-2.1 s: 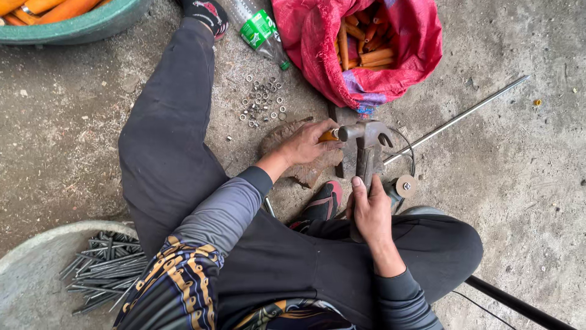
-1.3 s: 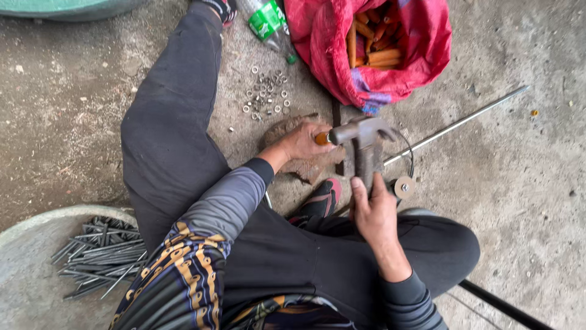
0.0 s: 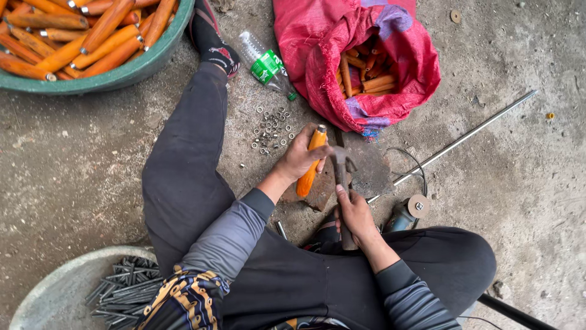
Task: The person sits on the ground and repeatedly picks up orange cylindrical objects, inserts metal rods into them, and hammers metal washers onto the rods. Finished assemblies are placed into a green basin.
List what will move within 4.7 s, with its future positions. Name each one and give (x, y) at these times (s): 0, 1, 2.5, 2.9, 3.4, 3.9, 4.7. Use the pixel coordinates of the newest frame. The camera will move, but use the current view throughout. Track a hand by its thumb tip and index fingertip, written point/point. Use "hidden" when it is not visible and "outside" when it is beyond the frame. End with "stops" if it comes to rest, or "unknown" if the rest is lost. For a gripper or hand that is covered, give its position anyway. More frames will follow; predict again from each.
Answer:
claw hammer: (342, 185) (322, 181) (321, 174) stops
orange wooden handle: (311, 163) (309, 164) (122, 4) hidden hidden hidden hidden
left hand: (327, 147)/(328, 140) (325, 168)/(325, 156) (127, 37)/(149, 40) (250, 126)/(245, 126) (249, 144)/(246, 137) (253, 139)/(246, 132) (266, 122)/(259, 118)
right hand: (337, 187)/(336, 201) (331, 196)/(337, 201) (313, 195)/(327, 196) (330, 147)/(339, 151) (362, 105)/(364, 105) (359, 107)/(383, 104) (338, 89)/(339, 91)

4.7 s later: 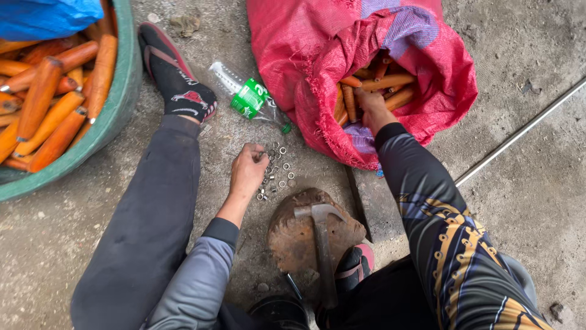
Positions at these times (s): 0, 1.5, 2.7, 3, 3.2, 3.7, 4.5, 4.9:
claw hammer: (322, 248) (322, 248) (322, 248) (322, 248) (322, 248) (322, 248) (330, 201) (343, 204)
orange wooden handle: hidden (428, 161) (405, 226) (398, 226) (396, 225) (356, 222) (311, 193) (319, 229)
small metal ring: hidden (300, 142) (332, 192) (330, 196) (330, 199) (326, 223) (315, 186) (328, 187)
left hand: (265, 154)/(258, 147) (288, 143)/(301, 136) (321, 194)/(332, 191) (323, 197)/(332, 191) (326, 202)/(334, 194) (344, 254)/(341, 209) (334, 190)/(319, 188) (334, 194)/(338, 187)
right hand: (355, 82)/(357, 82) (438, 171)/(434, 145) (424, 240)/(414, 212) (418, 239)/(409, 212) (422, 237)/(406, 210) (390, 213)/(352, 205) (324, 204)/(337, 197) (338, 201)/(352, 192)

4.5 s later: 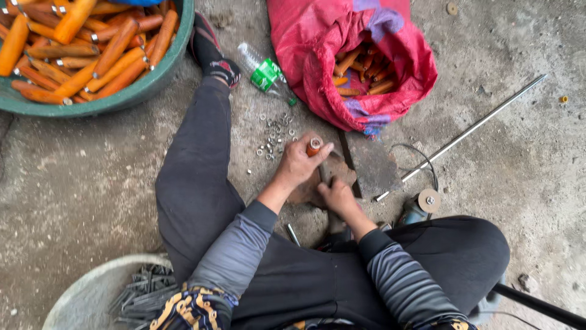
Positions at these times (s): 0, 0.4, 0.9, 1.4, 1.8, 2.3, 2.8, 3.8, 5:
claw hammer: (326, 180) (336, 181) (328, 168) (333, 168) (335, 164) (336, 168) (345, 167) (359, 170) (344, 172)
orange wooden handle: (312, 149) (318, 182) (308, 168) (319, 159) (317, 156) (314, 160) (318, 153) (325, 158) (323, 156)
small metal ring: hidden hidden hidden hidden hidden hidden (296, 130) (301, 135) (329, 153)
left hand: (330, 146)/(318, 146) (331, 148)/(333, 147) (266, 128)/(280, 133) (266, 150)/(263, 140) (279, 163)/(274, 153) (273, 161)/(274, 153) (297, 135)/(292, 125) (298, 131)/(298, 129) (338, 160)/(333, 158)
right hand: (321, 183)/(332, 180) (333, 180)/(345, 174) (309, 180)/(323, 178) (320, 169)/(326, 175) (316, 165)/(324, 168) (315, 169)/(323, 171) (318, 164)/(326, 160) (326, 171)/(332, 159) (333, 180)/(346, 177)

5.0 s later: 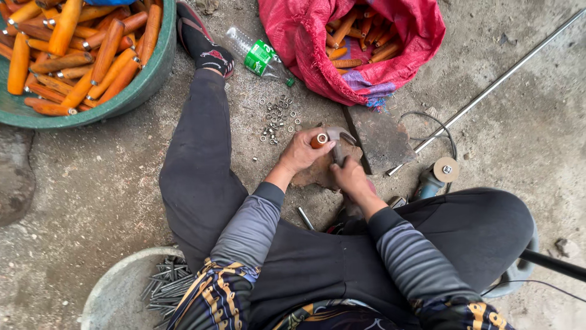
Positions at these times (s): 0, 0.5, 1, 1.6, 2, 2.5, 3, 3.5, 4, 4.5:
claw hammer: (340, 158) (379, 154) (367, 159) (347, 159) (369, 156) (371, 150) (367, 153) (367, 161) (379, 156) (402, 151)
orange wooden handle: (317, 142) (317, 142) (318, 143) (319, 133) (320, 127) (329, 136) (331, 136) (333, 132) (338, 133) (340, 134)
small metal ring: (322, 138) (324, 138) (326, 139) (325, 127) (325, 118) (336, 133) (338, 130) (341, 127) (346, 128) (347, 130)
left hand: (332, 146)/(328, 144) (330, 148)/(331, 138) (332, 149)/(331, 138) (336, 150)/(333, 128) (338, 133)/(336, 121) (346, 143)/(341, 137) (347, 142)/(340, 134) (348, 139)/(341, 128) (354, 139)/(348, 126) (355, 137)/(345, 134)
right hand: (332, 165)/(346, 161) (363, 164)/(375, 164) (350, 168)/(367, 169) (338, 171)/(356, 162) (357, 162)/(367, 169) (358, 164)/(371, 168) (356, 168)/(375, 169) (356, 169)/(373, 173) (368, 163)/(374, 169) (386, 162)/(392, 165)

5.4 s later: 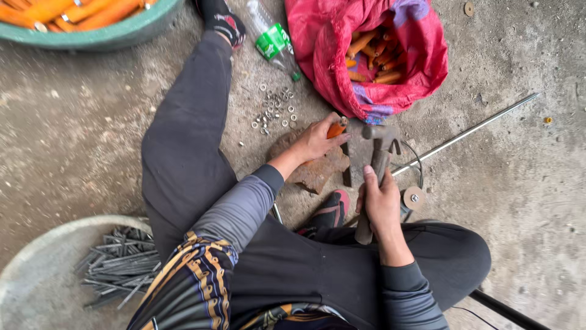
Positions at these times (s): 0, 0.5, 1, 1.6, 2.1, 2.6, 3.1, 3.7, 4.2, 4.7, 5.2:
claw hammer: (377, 168) (353, 186) (372, 171) (386, 169) (380, 164) (372, 166) (370, 167) (348, 176) (372, 171) (357, 162) (355, 164)
orange wooden handle: (334, 131) (338, 145) (333, 133) (327, 139) (329, 141) (328, 141) (321, 132) (342, 132) (333, 142) stops
small metal ring: (343, 120) (357, 107) (340, 128) (334, 137) (337, 138) (337, 139) (335, 105) (358, 101) hidden hidden hidden
left hand: (349, 139)/(343, 123) (362, 130)/(363, 103) (344, 142)/(351, 131) (338, 147)/(330, 142) (339, 151)/(337, 143) (339, 152)/(337, 141) (338, 131)/(329, 109) (351, 123)/(359, 122) (345, 154)/(341, 147) (339, 156)/(340, 140) (340, 158)/(346, 135)
right hand: (368, 170)/(366, 176) (346, 171)/(343, 185) (369, 167)/(363, 177) (371, 173)/(379, 181) (365, 172)/(374, 177) (355, 170)/(366, 178) (365, 160)/(360, 175) (345, 162)/(340, 174) (364, 175)/(364, 181) (349, 168)/(364, 172) (344, 169)/(360, 170)

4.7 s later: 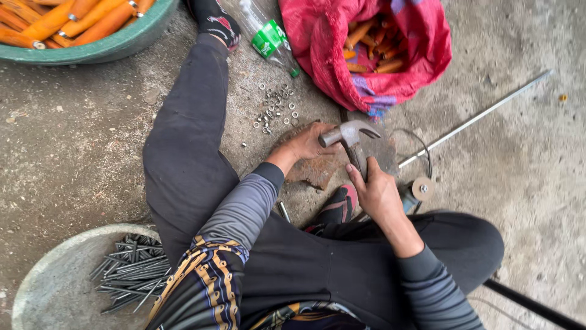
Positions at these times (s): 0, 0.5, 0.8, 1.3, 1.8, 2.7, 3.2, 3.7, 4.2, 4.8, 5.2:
claw hammer: (355, 158) (353, 160) (376, 158) (365, 163) (370, 171) (358, 157) (355, 163) (356, 159) (368, 168) (352, 174) (368, 158)
orange wooden handle: (332, 138) (332, 137) (332, 137) (332, 134) (326, 136) (334, 140) (330, 137) (326, 134) (322, 130) (336, 132) (334, 133)
small metal ring: hidden hidden (340, 135) (341, 120) (342, 101) hidden hidden hidden (338, 106) (349, 95) (339, 130)
left hand: (340, 152)/(341, 136) (340, 154)/(346, 131) (341, 151)/(343, 138) (343, 146)/(346, 131) (343, 122)/(340, 115) (344, 146)/(345, 136) (342, 151)/(349, 132) (344, 148)/(346, 137) (344, 125)/(331, 108) (343, 105)/(357, 109) (353, 139)/(339, 138)
right hand: (347, 165)/(363, 167) (342, 165)/(359, 165) (366, 166)/(375, 174) (357, 163)/(363, 173) (370, 159)/(362, 176) (348, 164)/(362, 171) (343, 167)/(359, 169) (347, 163)/(368, 158) (365, 155)/(358, 168) (346, 157)/(343, 172) (366, 150)/(359, 164)

